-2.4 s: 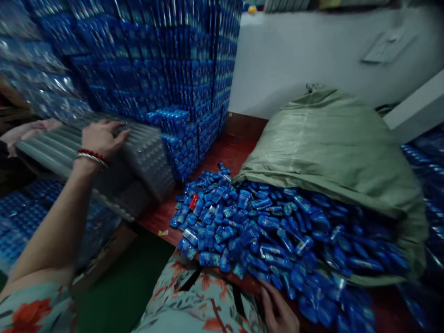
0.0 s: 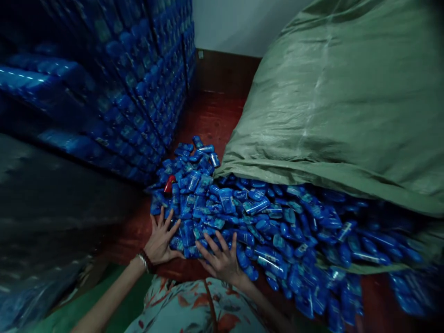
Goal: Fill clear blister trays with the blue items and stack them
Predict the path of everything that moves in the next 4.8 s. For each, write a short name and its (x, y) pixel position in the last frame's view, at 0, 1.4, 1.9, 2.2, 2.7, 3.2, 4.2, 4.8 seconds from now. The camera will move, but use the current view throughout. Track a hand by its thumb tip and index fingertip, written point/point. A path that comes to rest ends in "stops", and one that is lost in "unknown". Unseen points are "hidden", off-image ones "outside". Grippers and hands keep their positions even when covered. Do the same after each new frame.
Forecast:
clear blister tray: hidden hidden hidden hidden (162, 268) (166, 255) (180, 263) (180, 267)
left hand: (185, 254)/(180, 220) (185, 238)/(178, 220) unknown
right hand: (201, 260)/(197, 245) (207, 257)/(195, 251) (207, 258)/(194, 256) (215, 271)/(201, 267) (203, 273)/(199, 257) (210, 270)/(203, 255) (225, 273)/(222, 266) (219, 285)/(203, 271)

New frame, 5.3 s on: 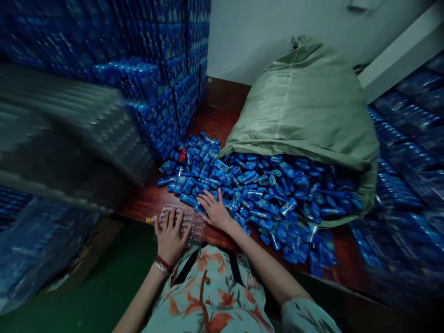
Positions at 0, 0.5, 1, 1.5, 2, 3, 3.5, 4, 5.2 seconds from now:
clear blister tray: (182, 223) (201, 220) (200, 219) (197, 221) stops
small blue bottle: hidden (162, 205) (162, 205) (162, 205) (158, 205) (179, 207) (191, 206) hidden (194, 197)
small blue bottle: hidden hidden hidden (177, 195) (166, 189) (203, 205) (202, 206) hidden (205, 194)
left hand: (189, 224)/(184, 209) (206, 225)/(201, 209) (192, 212)/(191, 202) (157, 204)/(154, 199) (163, 211)/(155, 202) (183, 218)/(184, 207) (183, 220)/(191, 209) (191, 217)/(196, 214) (179, 205)/(181, 200)
right hand: (199, 211)/(195, 197) (191, 196)/(187, 188) (203, 190)/(194, 188) (187, 194)/(179, 194) (174, 201)/(164, 195) (211, 214)/(205, 206) (216, 218)/(202, 208) (207, 216)/(201, 210) (226, 217)/(222, 211)

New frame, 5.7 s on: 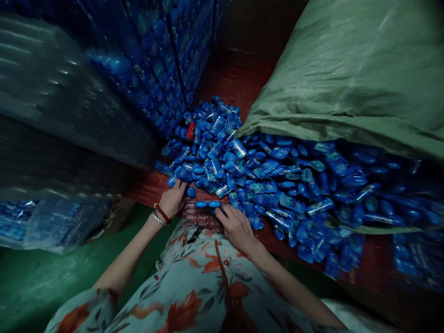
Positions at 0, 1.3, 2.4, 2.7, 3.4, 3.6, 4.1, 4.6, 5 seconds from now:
small blue bottle: (201, 204) (201, 204) (201, 204) (201, 204) (201, 204) (201, 198) (201, 197) stops
small blue bottle: (214, 204) (214, 204) (214, 204) (214, 204) (214, 204) (214, 198) stops
small blue bottle: (191, 191) (202, 209) (198, 207) (198, 207) (198, 207) (199, 203) stops
small blue bottle: (216, 213) (214, 210) (211, 207) (211, 207) (211, 207) (212, 203) stops
small blue bottle: (172, 180) (172, 180) (170, 214) (190, 216) hidden hidden hidden (197, 207) (197, 207)
small blue bottle: hidden hidden (224, 221) (213, 216) hidden hidden hidden (211, 208) (211, 208)
small blue bottle: hidden hidden (182, 185) (182, 185) (182, 185) (182, 185) (182, 185) (182, 185) (161, 197)
left hand: (188, 195)/(187, 187) (197, 211)/(202, 203) (166, 217)/(166, 211) (185, 223)/(190, 215) (198, 219)/(203, 215) (196, 217)/(204, 210) (198, 217)/(206, 209) (184, 190)/(177, 182) (163, 202)/(158, 197)
right hand: (224, 215)/(214, 211) (215, 211)/(211, 208) (236, 228)/(227, 215) (222, 220)/(215, 215) (210, 216)/(207, 217) (214, 214)/(211, 215) (207, 211)/(204, 210) (237, 211)/(239, 200) (239, 211)/(240, 203)

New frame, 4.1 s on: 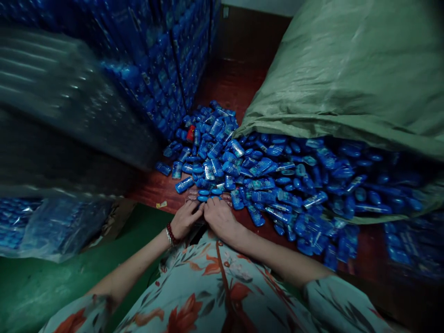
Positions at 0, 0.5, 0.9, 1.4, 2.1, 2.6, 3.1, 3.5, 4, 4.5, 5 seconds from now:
small blue bottle: (184, 185) (184, 185) (164, 196) (194, 213) (200, 208) stops
small blue bottle: (237, 199) (236, 199) (237, 197) (223, 217) (211, 210) stops
small blue bottle: hidden hidden hidden hidden hidden hidden (171, 210) (192, 219) (200, 218) stops
small blue bottle: hidden hidden hidden hidden hidden hidden (216, 178) (213, 217) (212, 219) (214, 218) (216, 218)
left hand: (201, 214)/(208, 206) (186, 189)/(179, 182) (166, 200)/(161, 196) (190, 221)/(197, 211) (199, 218)/(206, 209) (194, 173)/(201, 168) (166, 216)/(162, 208) (190, 226)/(199, 215) (197, 226)/(205, 220) (194, 215)/(200, 206) (194, 174)/(188, 172)
right hand: (209, 209)/(207, 208) (238, 207)/(240, 197) (240, 208)/(241, 200) (230, 223)/(225, 214) (211, 216)/(206, 209) (209, 169)/(202, 168) (221, 179)/(214, 173) (221, 222)/(216, 216) (213, 221)/(212, 223) (214, 223)/(210, 214) (214, 182)/(207, 179)

